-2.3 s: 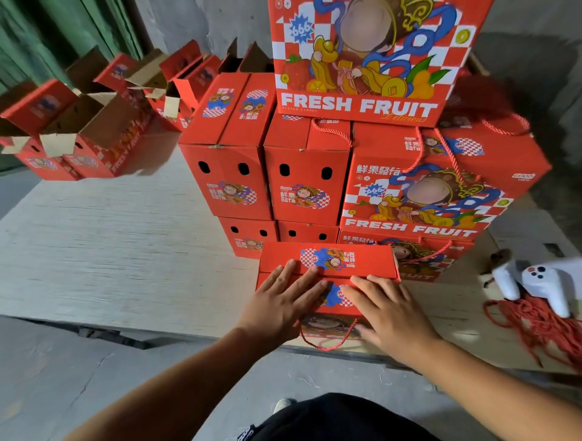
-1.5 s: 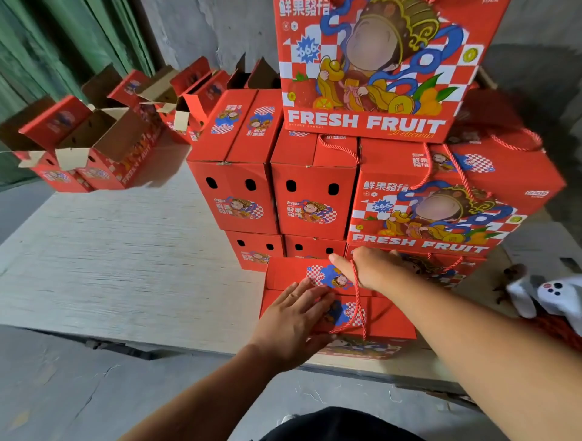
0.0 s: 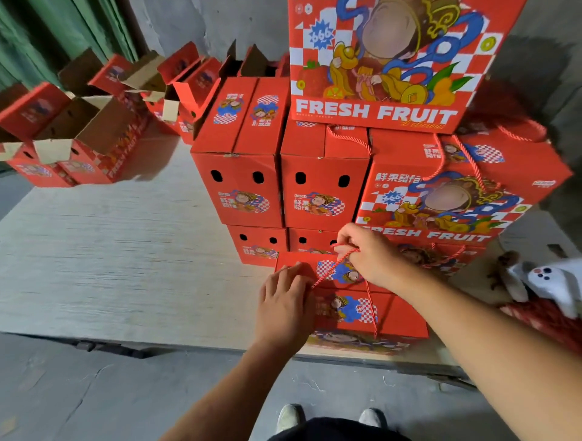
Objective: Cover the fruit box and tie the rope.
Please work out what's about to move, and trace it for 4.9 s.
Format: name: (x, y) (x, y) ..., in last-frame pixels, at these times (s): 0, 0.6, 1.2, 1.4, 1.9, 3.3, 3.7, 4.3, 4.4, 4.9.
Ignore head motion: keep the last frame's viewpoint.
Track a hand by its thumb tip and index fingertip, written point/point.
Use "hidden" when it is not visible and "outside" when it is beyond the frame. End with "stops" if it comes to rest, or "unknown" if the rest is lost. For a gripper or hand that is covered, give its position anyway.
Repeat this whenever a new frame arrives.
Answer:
red fruit gift box with rope handles: (353, 302) (335, 290) (368, 315) (365, 316) (338, 291) (197, 201) (199, 221) stops
red fruit gift box with rope handles: (93, 144) (93, 144) (93, 144) (93, 144) (93, 144) (93, 144) (93, 144) (100, 140) (101, 139) (106, 214)
left hand: (314, 294)/(309, 285) (316, 281)/(287, 237) (313, 293)/(291, 274) (314, 293)/(314, 285) (275, 280)/(279, 275) (182, 189)/(194, 190) (102, 205)/(108, 198) (57, 168)/(55, 139) (59, 172)/(55, 147) (53, 188)/(68, 205)
right hand: (342, 248)/(340, 249) (334, 231)/(325, 226) (395, 274)/(401, 214) (402, 301)/(411, 287) (375, 269)/(378, 252) (179, 242)/(204, 233) (92, 216)/(121, 208) (73, 155)/(72, 148) (73, 150)/(73, 149) (83, 213)/(90, 221)

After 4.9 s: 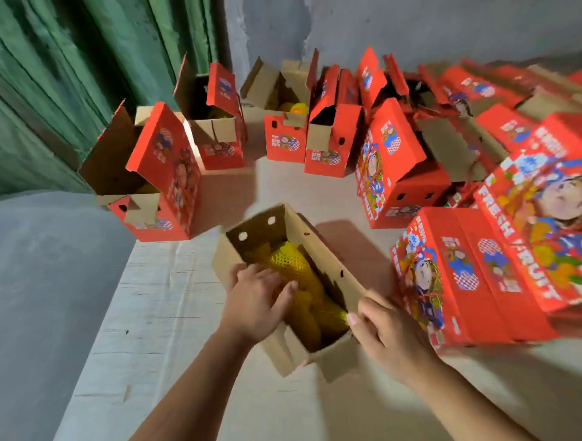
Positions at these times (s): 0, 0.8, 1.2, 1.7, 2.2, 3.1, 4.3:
red fruit gift box with rope handles: (291, 286) (482, 408) (575, 402) outside outside outside outside
left hand: (291, 277)/(286, 292) outside outside outside outside outside outside
right hand: (353, 316)/(371, 328) outside outside outside outside outside outside

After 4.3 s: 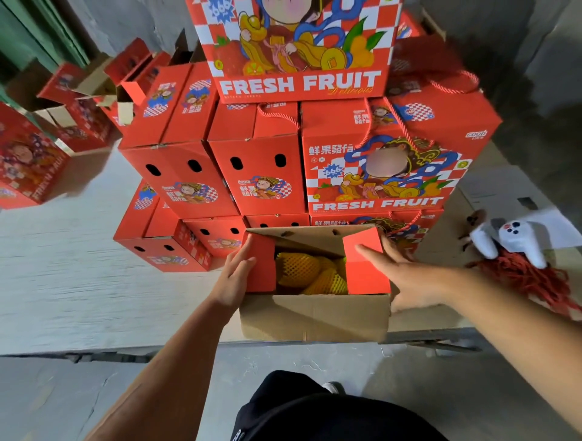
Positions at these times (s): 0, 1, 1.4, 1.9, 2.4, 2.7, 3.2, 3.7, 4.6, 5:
left hand: (250, 255)/(252, 235) (257, 275)/(249, 254) (257, 286)/(245, 266) (264, 262)/(250, 253) (281, 272)/(261, 244) (290, 259)/(288, 226) (280, 252)/(276, 229) (308, 294)/(291, 250) (272, 272)/(266, 249) (289, 260)/(280, 250)
right hand: (391, 311)/(358, 243) (363, 223)/(361, 232) (367, 239)/(365, 228) (345, 248)/(347, 221) (348, 253)/(346, 220) (344, 256)/(342, 219) (334, 260)/(339, 220) (307, 291)/(320, 245) (324, 297)/(337, 260) (309, 309)/(320, 256)

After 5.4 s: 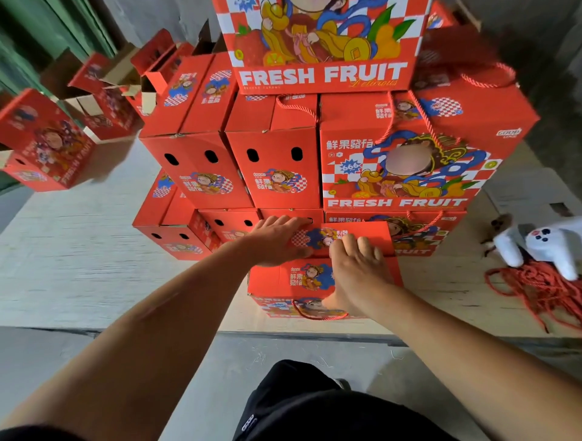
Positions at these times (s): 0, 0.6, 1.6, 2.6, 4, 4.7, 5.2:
left hand: (312, 249)/(308, 218) (297, 246)/(280, 219) (290, 307)/(279, 253) (298, 297)/(279, 245) (283, 288)/(262, 254) (255, 242)/(269, 240) (261, 248)/(263, 238)
right hand: (326, 301)/(331, 253) (316, 266)/(328, 225) (319, 304)/(325, 258) (354, 248)/(360, 219) (300, 303)/(313, 261) (370, 240)/(388, 228) (363, 241)/(367, 238)

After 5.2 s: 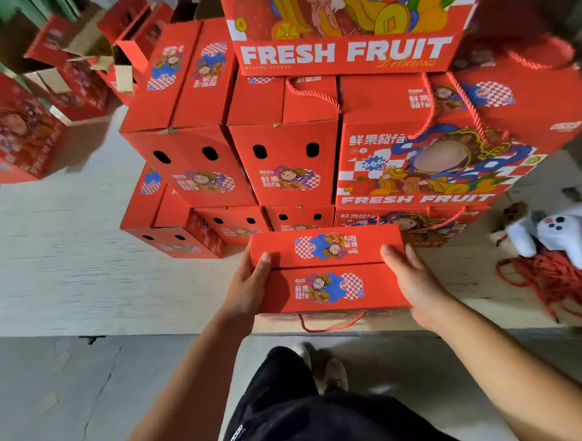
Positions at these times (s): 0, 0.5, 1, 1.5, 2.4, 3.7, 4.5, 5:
red fruit gift box with rope handles: (329, 275) (326, 276) (329, 291) (317, 294) (278, 344) (290, 287) outside outside
left hand: (268, 252)/(269, 239) (265, 233)/(275, 241) (308, 252)/(313, 270) (262, 224)/(254, 248) (344, 264)/(346, 239) (220, 284)/(232, 267) outside outside
right hand: (383, 244)/(384, 238) (405, 283)/(370, 286) (376, 270)/(435, 256) (349, 251)/(375, 214) (352, 195)/(323, 208) (334, 257)/(340, 261) (43, 181)/(87, 216) (73, 84)/(100, 69)

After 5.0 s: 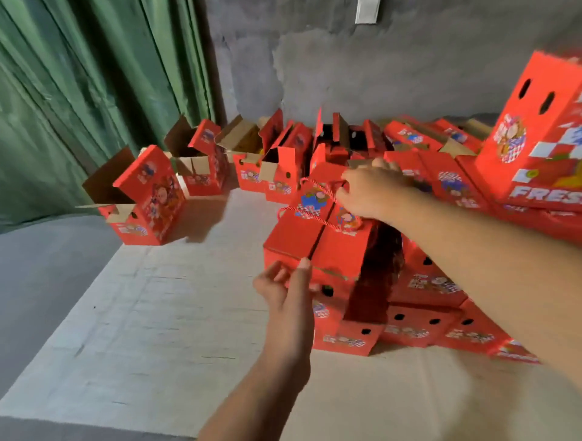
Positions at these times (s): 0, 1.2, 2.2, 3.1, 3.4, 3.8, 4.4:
red fruit gift box with rope handles: (323, 241) (352, 233) (354, 238) (348, 237) (353, 238) (360, 231) (360, 231)
red fruit gift box with rope handles: (141, 200) (141, 200) (141, 200) (141, 200) (141, 200) (141, 200) (132, 191)
left hand: (301, 264)/(292, 262) (338, 247)/(312, 216) (337, 247)/(317, 213) (326, 241)/(335, 235) (321, 221)/(331, 215) (237, 234)/(253, 235) (103, 221)/(105, 218)
right hand: (340, 191)/(349, 180) (347, 247)/(378, 209) (360, 246)/(344, 201) (333, 190)/(350, 172) (306, 211)/(314, 184) (228, 214)/(233, 193) (114, 222)/(113, 200)

